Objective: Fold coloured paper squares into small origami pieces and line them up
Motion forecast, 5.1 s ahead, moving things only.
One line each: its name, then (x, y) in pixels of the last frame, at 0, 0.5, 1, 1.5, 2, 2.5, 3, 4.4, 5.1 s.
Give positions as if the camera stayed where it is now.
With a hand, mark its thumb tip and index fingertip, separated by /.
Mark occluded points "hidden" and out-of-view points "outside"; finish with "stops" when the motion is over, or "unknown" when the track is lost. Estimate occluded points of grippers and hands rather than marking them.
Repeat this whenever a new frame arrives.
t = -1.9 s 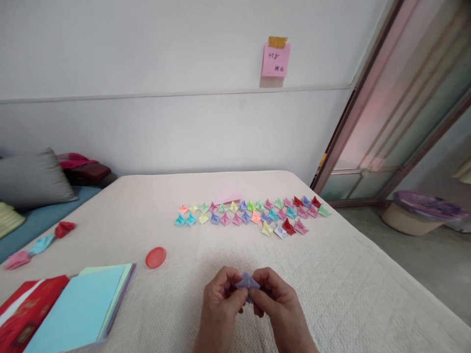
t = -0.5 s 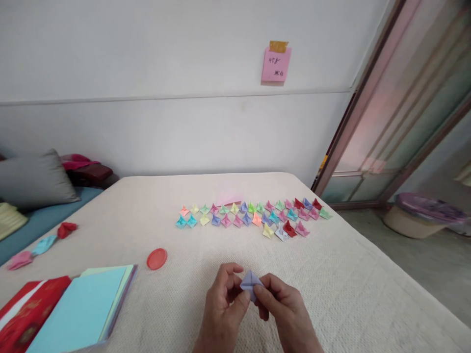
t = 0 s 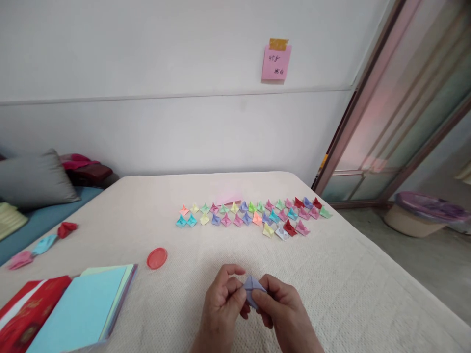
lavender origami piece: (253, 289) (256, 280) (242, 277) (248, 288) (248, 290) (252, 288) (252, 286) (246, 286) (246, 281)
left hand: (245, 284)/(244, 275) (247, 289)/(245, 273) (246, 279)/(247, 282) (249, 288)/(248, 289) (247, 290)/(247, 284) (248, 292)/(250, 287) (250, 289)/(251, 294) (251, 288)/(247, 307) (247, 283)/(247, 267)
right hand: (250, 288)/(258, 304) (260, 276)/(270, 300) (258, 279)/(257, 286) (250, 288)/(251, 293) (251, 290)/(254, 290) (260, 295)/(262, 304) (258, 291)/(256, 287) (252, 287)/(254, 303) (252, 276)/(255, 300)

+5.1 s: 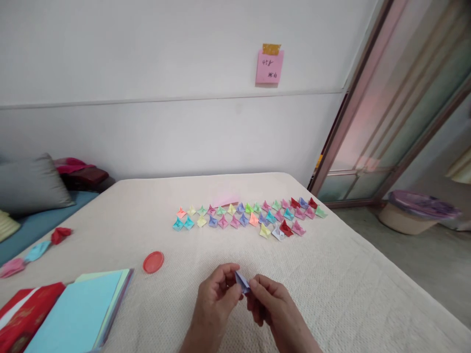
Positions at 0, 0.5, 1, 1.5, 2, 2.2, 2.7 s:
left hand: (242, 284)/(243, 269) (238, 283)/(239, 270) (234, 280)/(242, 275) (239, 289)/(248, 288) (234, 279)/(242, 283) (235, 281)/(243, 284) (237, 283)/(246, 286)
right hand: (248, 277)/(251, 301) (248, 276)/(246, 296) (246, 297)/(243, 300) (251, 289)/(242, 292) (251, 288)/(243, 293) (250, 291)/(240, 287) (254, 289)/(247, 295)

